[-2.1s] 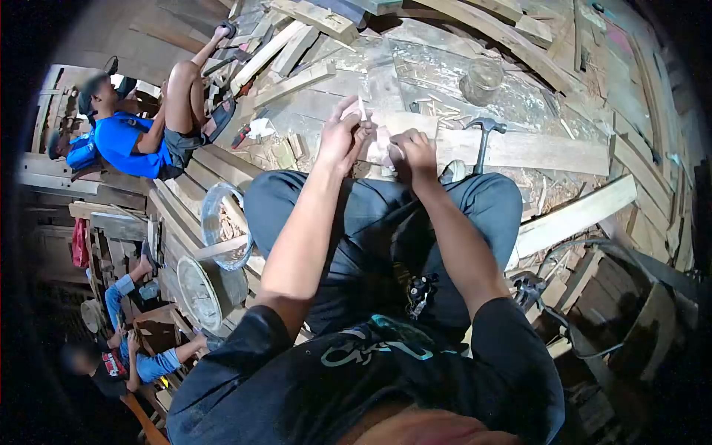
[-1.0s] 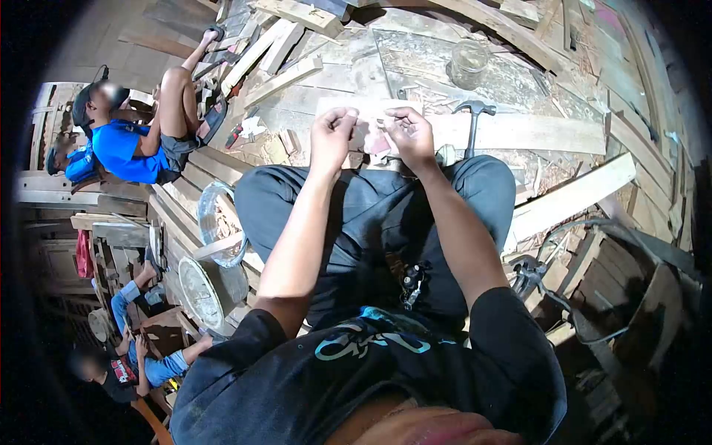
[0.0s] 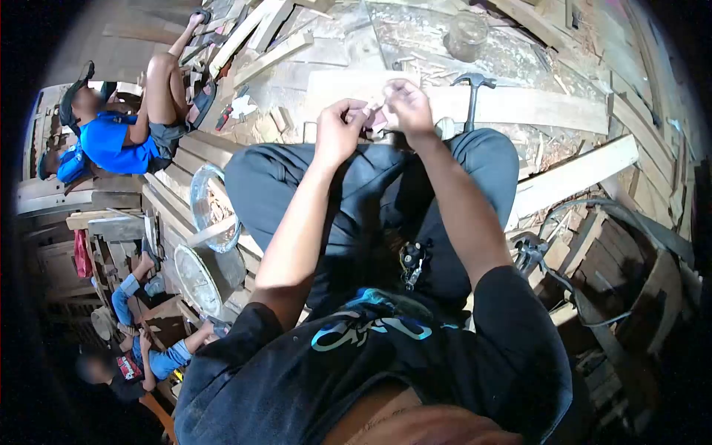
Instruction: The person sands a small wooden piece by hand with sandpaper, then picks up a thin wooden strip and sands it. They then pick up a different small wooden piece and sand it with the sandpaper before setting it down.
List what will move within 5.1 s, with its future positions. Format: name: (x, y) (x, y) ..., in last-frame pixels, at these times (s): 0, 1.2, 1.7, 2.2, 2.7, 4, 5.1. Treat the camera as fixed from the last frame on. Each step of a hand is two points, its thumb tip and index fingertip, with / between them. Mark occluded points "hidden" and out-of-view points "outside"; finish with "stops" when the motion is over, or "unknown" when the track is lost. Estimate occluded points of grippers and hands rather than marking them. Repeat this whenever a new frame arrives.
small thin wooden stick: (368, 110) (374, 124) stops
left hand: (365, 112)/(365, 111) (371, 128)/(372, 119) (371, 127)/(371, 118) (373, 130)/(374, 121) (373, 132)/(373, 119) (376, 135)/(376, 123) (370, 125)/(369, 115)
right hand: (387, 91)/(382, 87) (382, 116)/(381, 107) stops

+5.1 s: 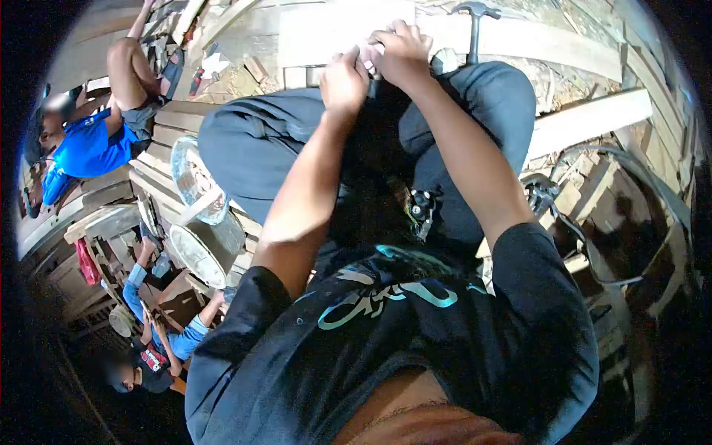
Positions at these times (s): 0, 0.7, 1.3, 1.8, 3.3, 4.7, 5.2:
pinkish sandpaper piece: (373, 52) (359, 56) (343, 72) (337, 66) (342, 62) (346, 59) (348, 64)
small thin wooden stick: (366, 62) (333, 60) (321, 69) (302, 71) (282, 59) (322, 87) (322, 92)
left hand: (359, 60)/(356, 50) (332, 62)/(329, 49) (306, 77)/(309, 57) (299, 77)/(298, 59) (285, 72)/(280, 48) (313, 101)/(315, 77) (311, 106)/(313, 84)
right hand: (372, 50)/(370, 39) (370, 49)/(366, 32) (344, 60)/(342, 49) (342, 52)/(341, 43) (329, 46)/(328, 34) outside (370, 12)/outside

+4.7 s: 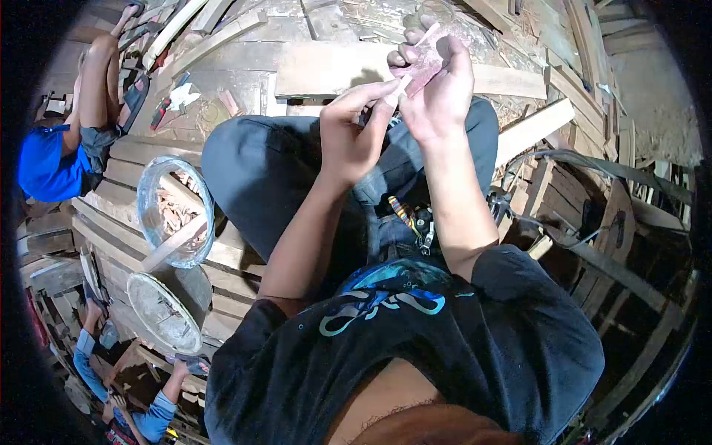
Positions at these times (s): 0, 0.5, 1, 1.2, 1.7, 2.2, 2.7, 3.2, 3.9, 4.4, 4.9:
pinkish sandpaper piece: (424, 71) (420, 76) (418, 72) (416, 74) (421, 75) (426, 78) (424, 77) (441, 84) (447, 94) (469, 113) (449, 100)
small thin wooden stick: (398, 89) (400, 92) (402, 91) (403, 84) (404, 95) (413, 100) (406, 99) (420, 110) (427, 114) (453, 140) (429, 120)
left hand: (385, 101)/(393, 80) (386, 103)/(394, 85) (387, 107)/(394, 92) (389, 102)/(393, 87) (393, 112)/(399, 96) (394, 116)/(404, 98) (395, 118)/(403, 102) (408, 120)/(413, 103) (420, 123)/(425, 110) (441, 151)/(446, 132) (418, 132)/(426, 116)
right hand: (451, 35)/(424, 20) (448, 44)/(421, 28) (447, 46)/(416, 29) (444, 47)/(418, 28) (456, 56)/(429, 35) (461, 57)/(434, 36) (450, 61)/(427, 41) (468, 69)/(449, 50) (463, 87)/(444, 67) (489, 101)/(470, 81) (464, 92)/(442, 75)

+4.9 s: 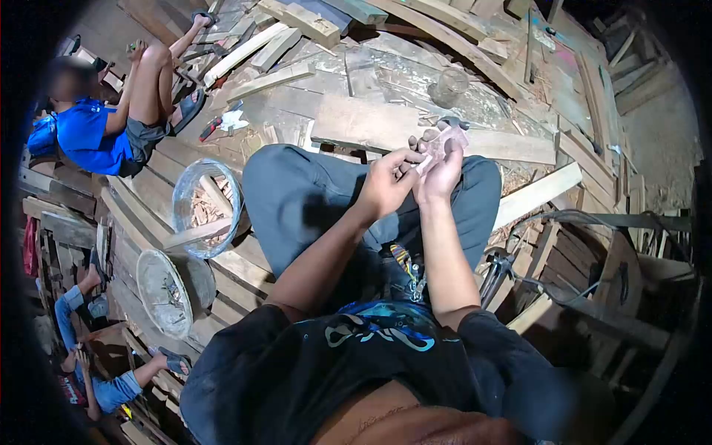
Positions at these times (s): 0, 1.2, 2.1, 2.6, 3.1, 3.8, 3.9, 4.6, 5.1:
pinkish sandpaper piece: (442, 148) (419, 144) (418, 143) (422, 141) (420, 142) (421, 144) (417, 144) stops
small thin wooden stick: (424, 164) (412, 152) (422, 151) (419, 152) (416, 152) (415, 155) (414, 151) (415, 156) (416, 158)
left hand: (415, 173)/(422, 160) (412, 158)/(410, 151) (418, 161)/(421, 155) (417, 161)/(414, 156) (417, 157)/(410, 151) (410, 161)/(407, 151) (412, 157)/(407, 152) (416, 165)/(408, 159) (415, 167)/(410, 162)
right hand: (454, 142)/(437, 128) (433, 135)/(418, 126) (433, 135)/(416, 126) (434, 134)/(420, 127) (431, 135)/(416, 126) stops

